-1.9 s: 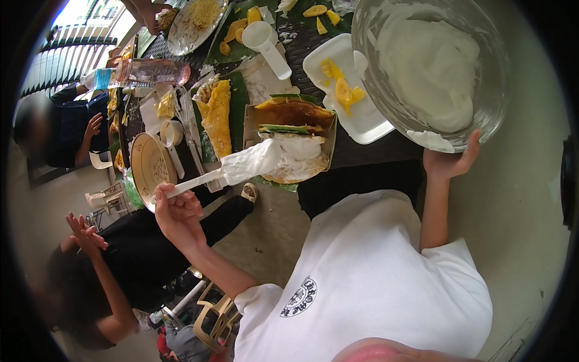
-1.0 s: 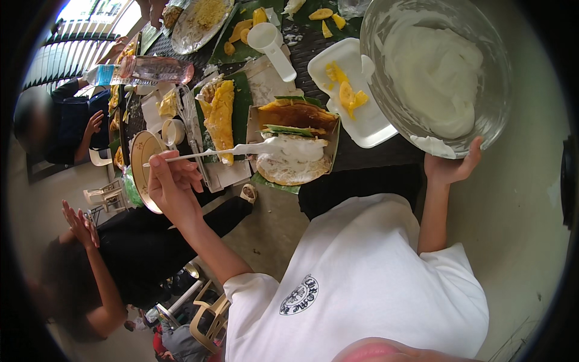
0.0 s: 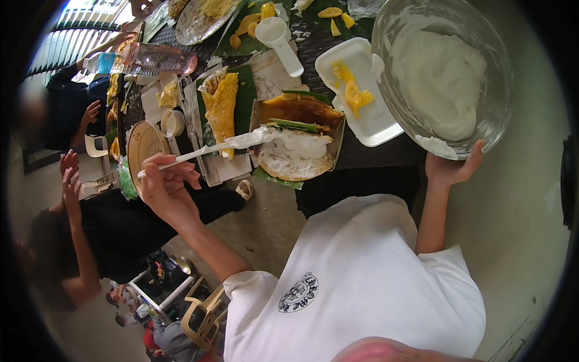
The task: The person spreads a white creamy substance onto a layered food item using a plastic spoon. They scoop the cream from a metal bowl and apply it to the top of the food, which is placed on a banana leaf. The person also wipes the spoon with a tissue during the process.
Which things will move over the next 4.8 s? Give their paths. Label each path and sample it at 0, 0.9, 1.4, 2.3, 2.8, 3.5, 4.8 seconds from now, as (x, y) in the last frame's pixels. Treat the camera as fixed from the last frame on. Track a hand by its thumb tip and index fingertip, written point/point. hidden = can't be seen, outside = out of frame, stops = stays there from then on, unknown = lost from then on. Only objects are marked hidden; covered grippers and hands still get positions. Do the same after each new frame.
white plastic spatula: (215, 148) (229, 148) (226, 150) (222, 151) (246, 152) (242, 149) (222, 159)
left hand: (144, 166)/(169, 157) (161, 152)/(186, 145) (147, 157)/(171, 151) (148, 161)/(170, 155) (176, 156)/(203, 151) (160, 164)/(184, 155) (133, 190)/(155, 174)
right hand: (480, 142)/(470, 116) (483, 143)/(476, 117) (483, 144)/(477, 120) (482, 142)/(473, 117) (483, 142)/(474, 117) (467, 146)/(477, 127) (482, 143)/(475, 119)

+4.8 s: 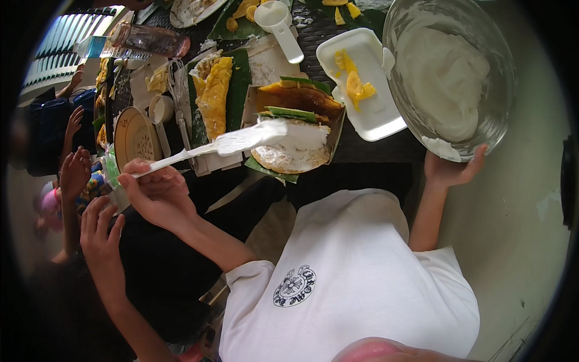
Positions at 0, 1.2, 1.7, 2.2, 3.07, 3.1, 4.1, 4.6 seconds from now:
white plastic spatula: (213, 148) (442, 121) (430, 84) (249, 90) (284, 148) (237, 152) (216, 151) (236, 147)
metal mixing bowl of white cream: (449, 78) (436, 77) (438, 71) (435, 77) (436, 78) (435, 78) (440, 79) (451, 80)
left hand: (117, 181)/(140, 163) (386, 108)/(401, 98) (333, 62)/(363, 55) (162, 142)/(178, 110) (169, 123)/(236, 120) (159, 123)/(245, 111) (132, 164)/(157, 154) (163, 153)/(189, 146)
right hand: (481, 146)/(475, 121) (471, 148)/(457, 115) (470, 146)/(457, 115) (474, 149)/(463, 120) (478, 147)/(466, 118) (478, 148)/(466, 119) (482, 147)/(469, 118) (477, 153)/(471, 125)

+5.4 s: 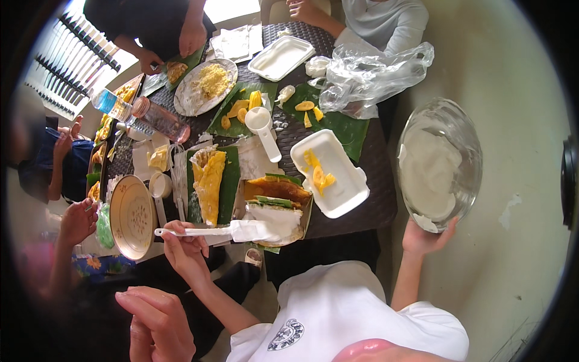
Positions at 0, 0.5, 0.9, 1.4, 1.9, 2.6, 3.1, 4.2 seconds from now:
white plastic spatula: (222, 232) (222, 230) (223, 228) (232, 227) (242, 228) (207, 228) (207, 229) (215, 229)
metal mixing bowl of white cream: (440, 165) (399, 145) (397, 146) (393, 146) (392, 148) (391, 148) (392, 148) hidden
left hand: (161, 233)/(181, 230) (158, 234)/(180, 229) (162, 225)/(183, 224) (168, 227)/(188, 225) (182, 226)/(203, 224) (144, 228)/(166, 225) (142, 236)/(164, 228) (151, 231)/(173, 226)
right hand: (456, 220)/(453, 196) (426, 199)/(420, 176) (428, 196)/(418, 173) stops

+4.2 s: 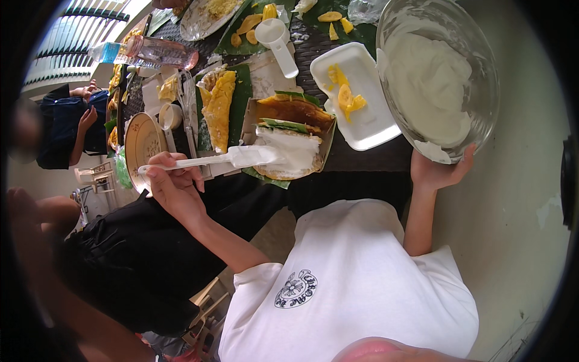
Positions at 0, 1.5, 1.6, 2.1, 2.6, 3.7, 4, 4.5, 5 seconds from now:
white plastic spatula: (217, 159) (216, 161) (221, 158) (222, 153) (224, 153) (218, 99) (219, 118) (211, 144) (196, 116)
metal mixing bowl of white cream: hidden (441, 73) (440, 72) (441, 72) (441, 73) (467, 104) (456, 105) (401, 26) (422, 65)
left hand: (144, 171)/(171, 161) (153, 181)/(178, 168) (157, 177)/(182, 165) (162, 168)/(189, 158) (164, 168)/(191, 158) (155, 156)/(165, 138) (167, 173)/(176, 153) (245, 164)/(246, 143) (282, 139)/(279, 134)

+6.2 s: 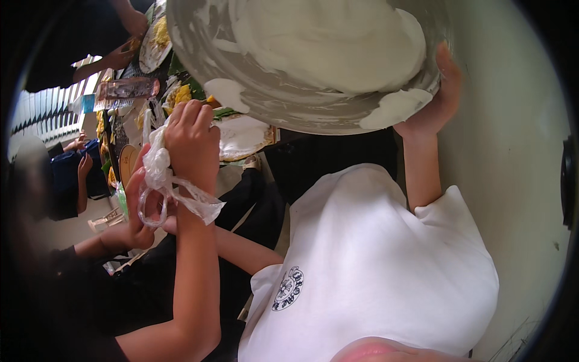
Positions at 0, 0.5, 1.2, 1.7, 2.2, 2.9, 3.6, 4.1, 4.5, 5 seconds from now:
white plastic spatula: (149, 122) (151, 115) (147, 122) (148, 122) (149, 122) (148, 129) (143, 131) (148, 125) (150, 121) (137, 147)
metal mixing bowl of white cream: (312, 41) (326, 44) (321, 48) (323, 48) (325, 48) (326, 49) (323, 49) (325, 50) (332, 50) (331, 44)
left hand: (212, 123)/(209, 120) (206, 121)/(203, 121) (208, 123)/(206, 123) (213, 124)/(208, 124) (223, 130)/(213, 130) (230, 128)/(222, 127) (233, 127)/(219, 132) (244, 125)/(230, 129) (223, 122)/(214, 125) (229, 134)/(219, 139)
right hand: (450, 59)/(421, 29) (460, 72)/(431, 42) (454, 72)/(427, 43) (453, 72)/(425, 44) (454, 70)/(426, 42) (455, 71)/(429, 44) (453, 73)/(426, 43) (454, 75)/(427, 45) (458, 79)/(433, 50) unknown

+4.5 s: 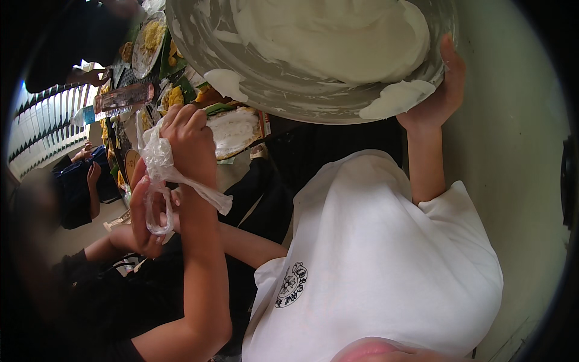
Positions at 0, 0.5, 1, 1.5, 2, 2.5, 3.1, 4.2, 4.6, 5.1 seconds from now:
white plastic spatula: (139, 136) (130, 163) (134, 165) (136, 157) (134, 166) (133, 165) (131, 166) (138, 152) (143, 161) (128, 111)
metal mixing bowl of white cream: (312, 36) (310, 31) (308, 25) (306, 20) (299, 22) (291, 25) (298, 25) (314, 23) (296, 17) (190, 34)
left hand: (211, 125)/(201, 130) (216, 137)/(207, 144) (208, 133)/(201, 146) (209, 119)/(204, 133) (205, 114)/(201, 131) (204, 113)/(201, 131) (247, 104)/(236, 126) (174, 219)/(174, 223) (152, 205)/(148, 193) (97, 201)/(102, 166)

